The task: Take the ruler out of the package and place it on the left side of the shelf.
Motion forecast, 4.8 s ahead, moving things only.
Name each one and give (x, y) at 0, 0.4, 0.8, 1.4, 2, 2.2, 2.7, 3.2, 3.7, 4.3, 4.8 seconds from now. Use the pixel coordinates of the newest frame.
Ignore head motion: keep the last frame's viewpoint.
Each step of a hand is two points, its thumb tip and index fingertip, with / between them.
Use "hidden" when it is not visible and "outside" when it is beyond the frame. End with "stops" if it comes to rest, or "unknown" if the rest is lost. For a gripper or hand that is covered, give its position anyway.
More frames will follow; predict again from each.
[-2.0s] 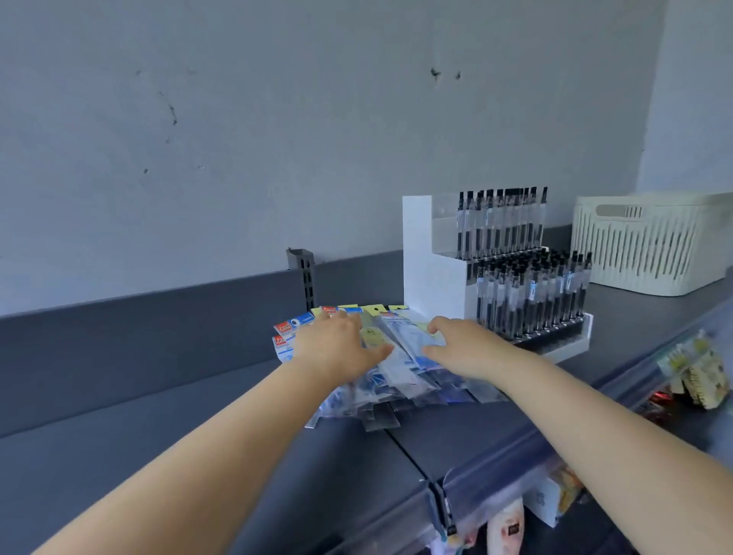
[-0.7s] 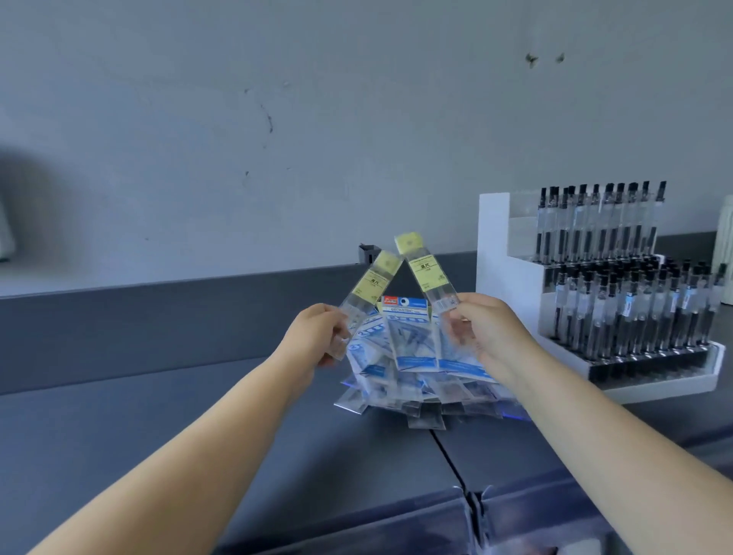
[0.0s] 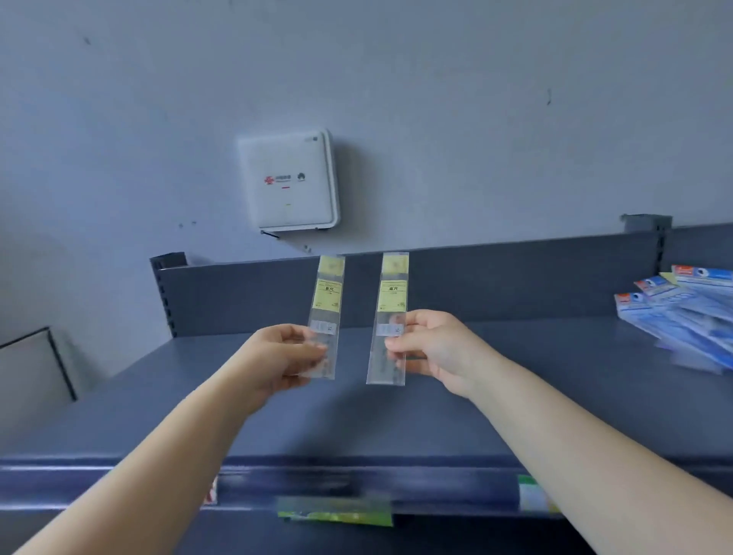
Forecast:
clear ruler in sleeve with yellow label: (325, 317) (216, 343) (211, 391) stops
clear ruler in sleeve with yellow label: (391, 317) (262, 329) (219, 390) stops
blue triangle ruler pack: outside outside outside outside outside outside outside outside (686, 266) (517, 341) (493, 383)
blue triangle ruler pack: hidden hidden hidden hidden outside outside outside outside outside (611, 316) (517, 390)
left hand: (326, 352)/(323, 341) (205, 382)/(204, 372) (172, 365)/(164, 358) (382, 326)/(378, 321) outside/(706, 303) outside/(732, 301) outside/(720, 316) outside/(724, 300) (683, 307)/(681, 294) (521, 374)/(502, 362) (470, 341)/(462, 335)
right hand: (385, 347)/(383, 325) (246, 362)/(248, 341) (229, 372)/(262, 344) (455, 332)/(451, 325) outside outside outside outside outside (623, 343)/(617, 328) (573, 339)/(566, 316)

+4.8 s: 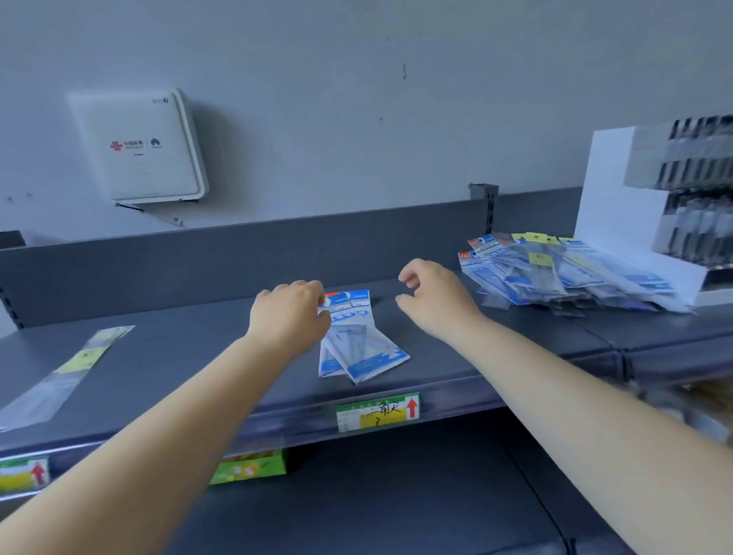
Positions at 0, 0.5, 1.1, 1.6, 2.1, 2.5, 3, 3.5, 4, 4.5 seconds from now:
clear ruler in sleeve with yellow label: hidden hidden (602, 263) (600, 258) (626, 233) (644, 217) (561, 204) (301, 253) (96, 302) (58, 293)
plain clear ruler: hidden hidden hidden hidden hidden hidden (509, 225) (249, 297) (30, 336) (48, 387)
left hand: (321, 300)/(318, 296) (512, 281)/(497, 276) (562, 273)/(529, 270) (550, 282)/(544, 277) (635, 292)/(603, 289) (642, 246)/(621, 259) (532, 225)/(519, 227) (247, 330)/(226, 299) (32, 379)/outside (36, 383)/(18, 364)
right hand: (401, 291)/(400, 273) (600, 279)/(595, 274) (610, 286)/(624, 278) (621, 287)/(625, 279) (656, 260)/(660, 256) (662, 252)/(672, 241) (566, 245)/(577, 235) (304, 307)/(311, 292) (80, 365)/(95, 340) (48, 346)/(57, 325)

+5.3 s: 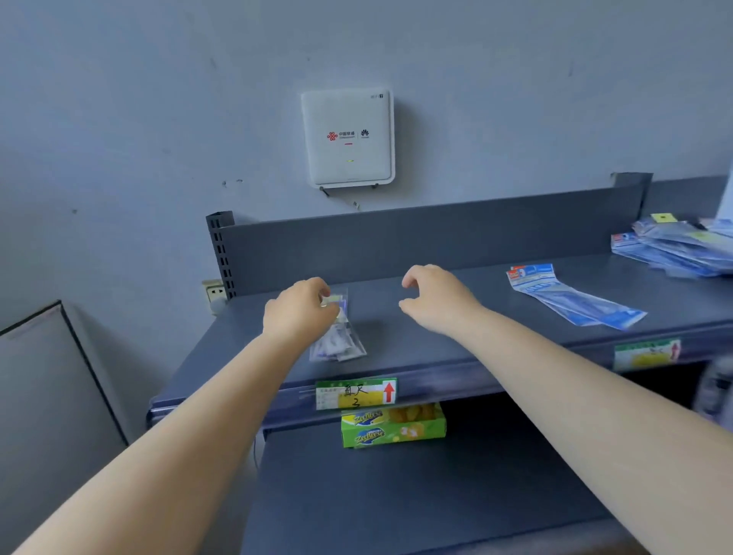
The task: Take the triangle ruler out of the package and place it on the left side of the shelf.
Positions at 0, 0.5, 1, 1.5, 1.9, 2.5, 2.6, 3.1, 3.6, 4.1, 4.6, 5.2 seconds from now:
blue triangle ruler pack: hidden hidden hidden outside outside outside outside outside (723, 202) (580, 248) (570, 293) (570, 293)
plain clear ruler: hidden hidden hidden hidden hidden hidden hidden hidden outside (666, 226) (583, 240) (414, 263)
left hand: (327, 299)/(327, 290) (568, 282)/(554, 263) outside/(715, 260) outside/(731, 230) outside/(693, 242) (730, 248)/(699, 242) (729, 244)/(705, 236) outside/(727, 228) (725, 222)/(719, 221) (587, 265)/(583, 263) (515, 293)/(500, 283) (339, 316)/(323, 298)
right hand: (406, 295)/(403, 280) (652, 284)/(636, 264) outside outside outside outside outside outside outside (677, 251)/(665, 238) (586, 273)/(581, 256) (414, 301)/(409, 277)

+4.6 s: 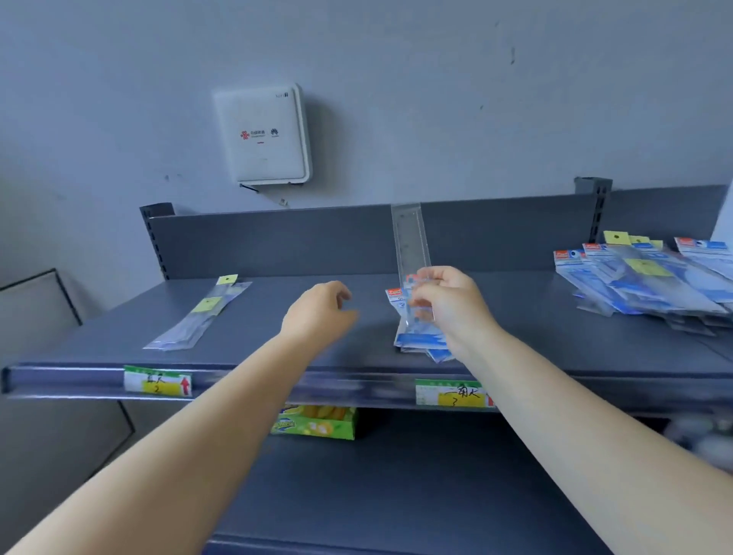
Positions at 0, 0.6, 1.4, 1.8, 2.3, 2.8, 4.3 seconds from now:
clear ruler in sleeve with yellow label: (651, 270) (651, 270) (651, 270) (651, 270) (651, 270) (651, 270) (529, 232)
plain clear ruler: (412, 257) (249, 267) (200, 313) (200, 313) hidden hidden hidden
blue triangle ruler pack: hidden hidden hidden hidden hidden (693, 270) (596, 213)
left hand: (350, 307)/(347, 294) (169, 310)/(169, 292) (197, 277)/(205, 265) (308, 270)/(316, 261) (567, 297)/(568, 279) (673, 276)/(643, 262) (519, 266)/(531, 251)
right hand: (416, 294)/(414, 275) (239, 303)/(249, 280) (231, 282)/(244, 268) (345, 266)/(360, 257) (633, 304)/(641, 292) outside (601, 242)/(607, 240)

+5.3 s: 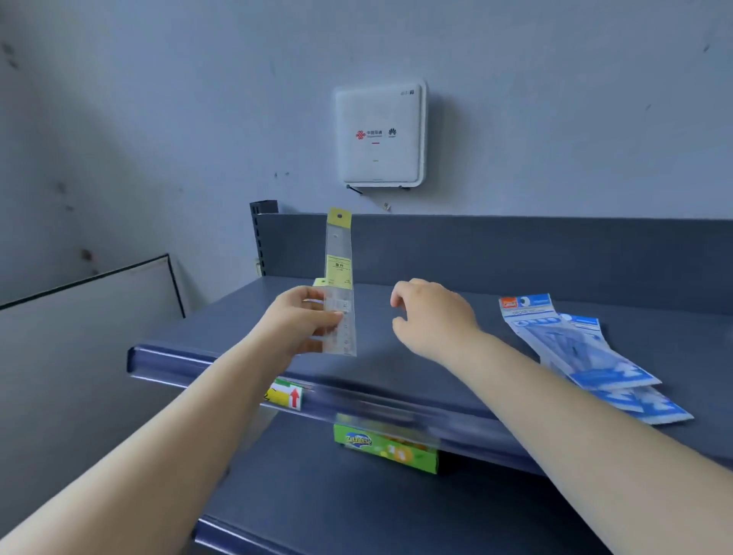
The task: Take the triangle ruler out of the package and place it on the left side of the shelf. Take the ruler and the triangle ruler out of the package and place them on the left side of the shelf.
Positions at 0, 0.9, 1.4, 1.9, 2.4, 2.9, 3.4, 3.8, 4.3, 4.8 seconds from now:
clear ruler in sleeve with yellow label: (339, 281) (300, 308) stops
left hand: (342, 314)/(336, 301) (310, 287)/(308, 269) (403, 295)/(410, 277) (686, 358)/(683, 328) outside outside outside outside outside outside
right hand: (403, 310)/(393, 298) (359, 281)/(358, 283) (440, 299)/(449, 291) outside outside outside outside outside outside outside

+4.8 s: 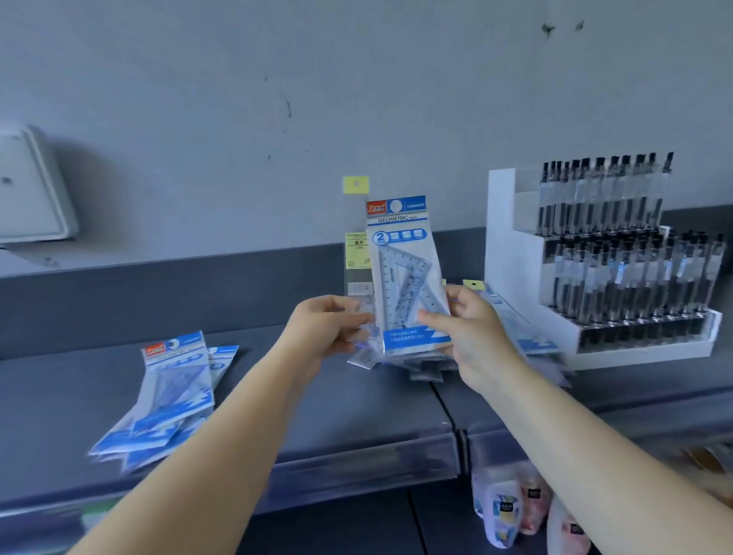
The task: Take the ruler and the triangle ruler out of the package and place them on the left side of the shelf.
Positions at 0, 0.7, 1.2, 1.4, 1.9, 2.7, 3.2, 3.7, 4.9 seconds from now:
blue triangle ruler pack: (407, 276) (188, 378) (188, 378) (188, 378) (188, 378) (188, 378) (188, 378) (188, 378) hidden
clear ruler in sleeve with yellow label: (359, 257) (71, 319) outside outside outside outside outside hidden hidden
clear ruler in sleeve with yellow label: hidden (475, 314) (475, 314) (475, 314) (475, 314) (475, 314) (475, 314) (475, 314) (490, 312)
left hand: (365, 321)/(363, 309) (56, 383)/(44, 375) outside outside outside outside (143, 369)/(158, 328) (328, 379)/(333, 341) (470, 327)/(452, 305)
right hand: (416, 311)/(426, 298) (167, 355)/(220, 309) (5, 379)/(17, 361) outside outside outside (149, 381)/(174, 351) (348, 402)/(370, 366) (482, 333)/(504, 307)

